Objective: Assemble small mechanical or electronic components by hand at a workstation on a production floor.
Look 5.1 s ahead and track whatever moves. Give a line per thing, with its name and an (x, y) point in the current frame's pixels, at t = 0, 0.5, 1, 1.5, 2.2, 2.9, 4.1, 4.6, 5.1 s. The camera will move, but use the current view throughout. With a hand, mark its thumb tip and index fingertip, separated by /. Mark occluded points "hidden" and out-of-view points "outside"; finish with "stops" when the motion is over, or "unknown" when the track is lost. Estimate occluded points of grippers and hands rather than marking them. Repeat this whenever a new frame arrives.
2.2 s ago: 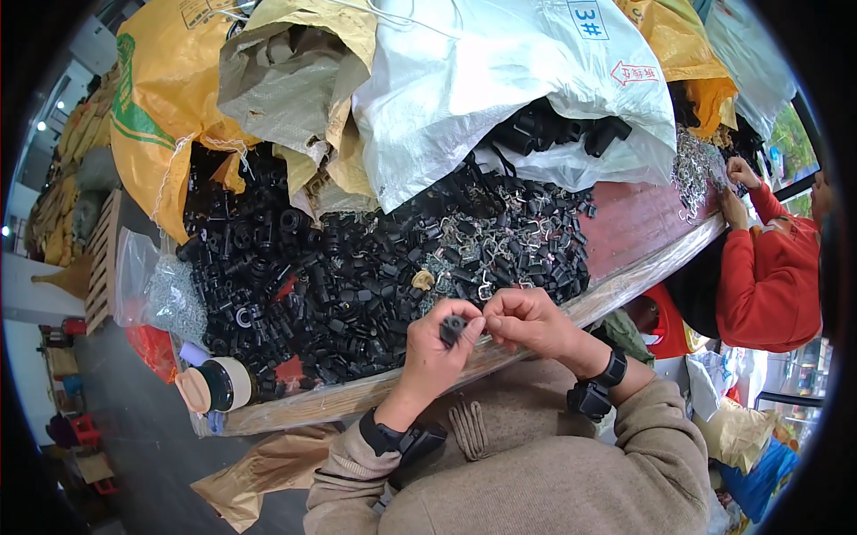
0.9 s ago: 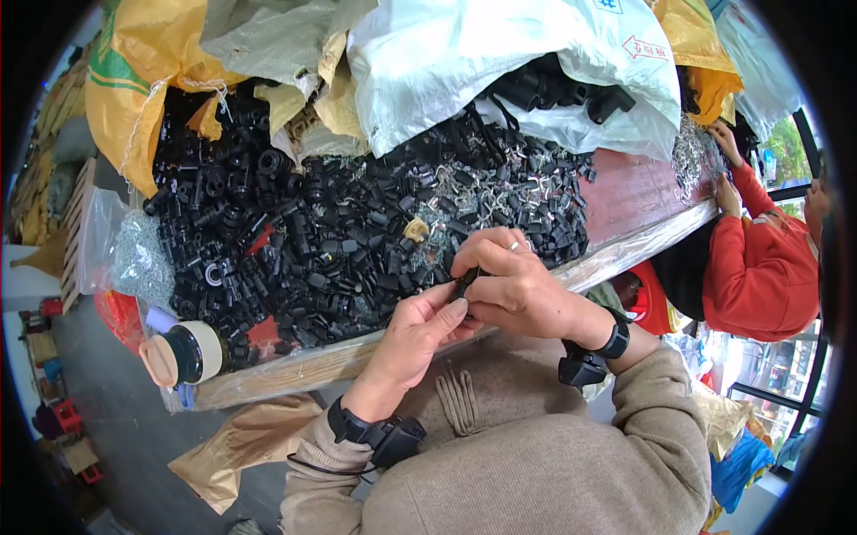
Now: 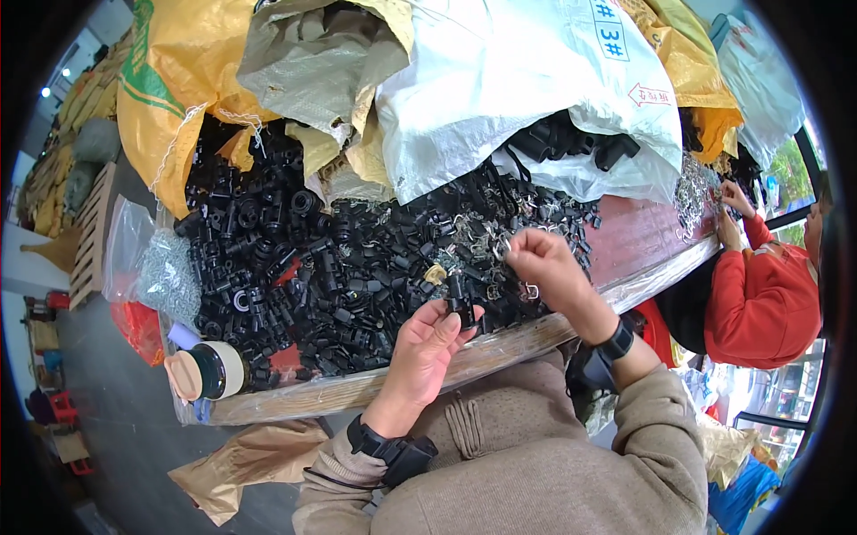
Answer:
black plastic inner core: (459, 300) (464, 297) (462, 309) (481, 327) (437, 319) (440, 315) (444, 317) (460, 308) (469, 318)
small brass piece: (435, 274) (435, 274) (435, 274) (435, 274) (435, 274) (482, 282) (445, 331) (461, 322) (474, 330)
silver metal clip: (501, 249) (486, 295) (493, 306) (490, 330) hidden hidden hidden hidden hidden
left hand: (453, 317)/(464, 304) (456, 314)/(466, 296) (453, 324)/(467, 308) (467, 332)/(479, 320) (432, 339)/(445, 326) (433, 329)/(445, 316) (437, 329)/(447, 322) (451, 322)/(458, 312) (462, 332)/(469, 318)
right hand: (507, 259)/(511, 260) (494, 293)/(498, 300) (502, 302)/(503, 310) (498, 329)/(500, 323) (470, 318)/(468, 305) (484, 271)/(484, 279) (498, 330)/(493, 318) (495, 310)/(487, 304) (498, 319)/(486, 312)

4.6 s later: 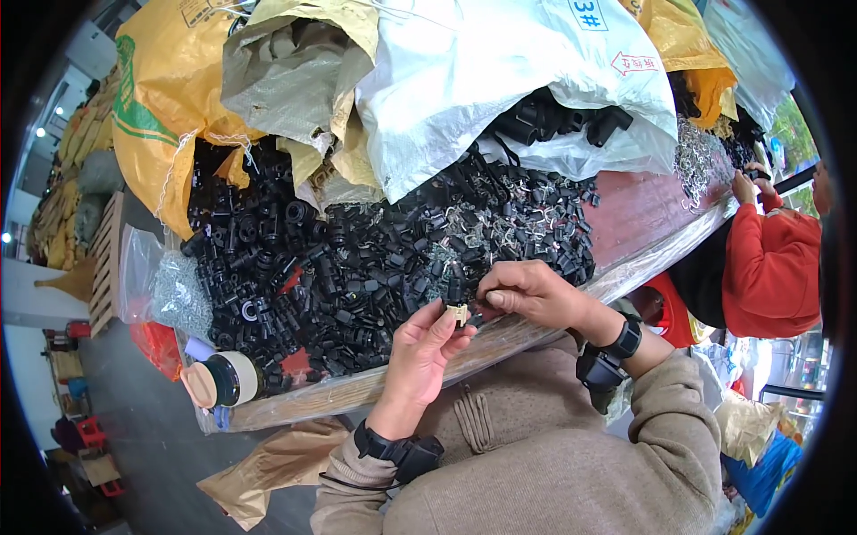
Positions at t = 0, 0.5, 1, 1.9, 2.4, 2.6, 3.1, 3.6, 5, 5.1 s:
black plastic inner core: (457, 301) (466, 310) (479, 310) (477, 305) (483, 306) (482, 322) hidden hidden hidden hidden
small brass piece: (458, 314) (471, 322) (478, 315) (478, 305) (484, 309) (482, 326) hidden hidden hidden hidden
black cylindrical housing: hidden hidden hidden hidden (530, 298) (525, 320) (519, 329) (521, 329) hidden hidden
left hand: (448, 315)/(456, 304) (460, 325)/(468, 310) (471, 322)/(477, 307) (472, 305)/(480, 293) (481, 311)/(487, 292) (481, 327)/(486, 307) (491, 326)/(494, 304) (500, 335)/(471, 278) (420, 317)/(410, 280) (381, 305)/(366, 275)
right hand: (492, 300)/(484, 295) (493, 309)/(482, 302) (486, 328)/(485, 304) (577, 117)/(572, 99) (538, 318)/(528, 272) (532, 343)/(524, 298) (521, 351)/(514, 311) (530, 366)/(494, 291) (635, 355)/(627, 341) (632, 361)/(634, 344)

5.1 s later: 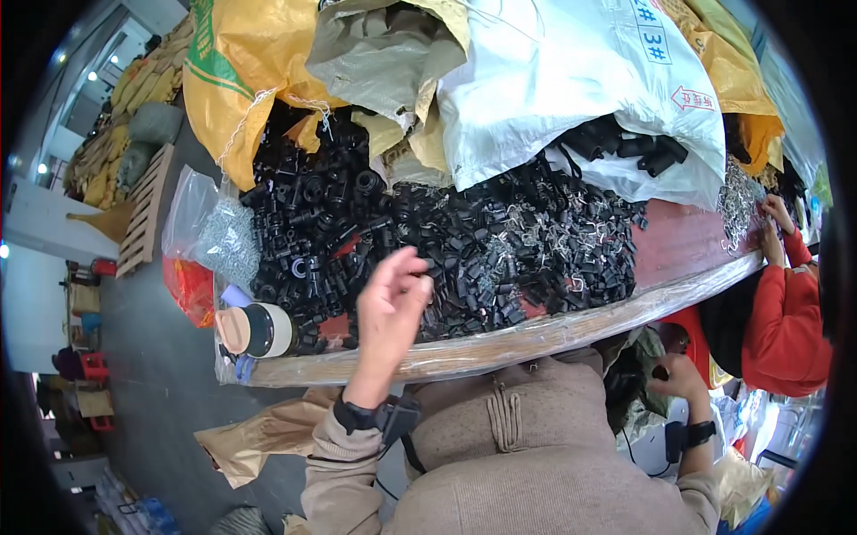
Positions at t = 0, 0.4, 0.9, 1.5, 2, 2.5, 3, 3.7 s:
black plastic inner core: hidden hidden (375, 252) (405, 295) (417, 277) (454, 283) (540, 252) (623, 279)
left hand: (436, 281)/(426, 252) (391, 247)/(385, 221) (383, 257)/(374, 234) (402, 295)/(394, 280) (405, 273)/(408, 263) (432, 270)/(454, 270) (532, 237)/(543, 243) (641, 293)/(637, 284)
right hand: (651, 387)/(656, 372) (604, 348)/(602, 337) (523, 304)/(527, 299) (548, 290)/(550, 277) (771, 320)/(769, 316) (709, 265)/(710, 256) (644, 267)/(643, 253) (651, 287)/(651, 265)

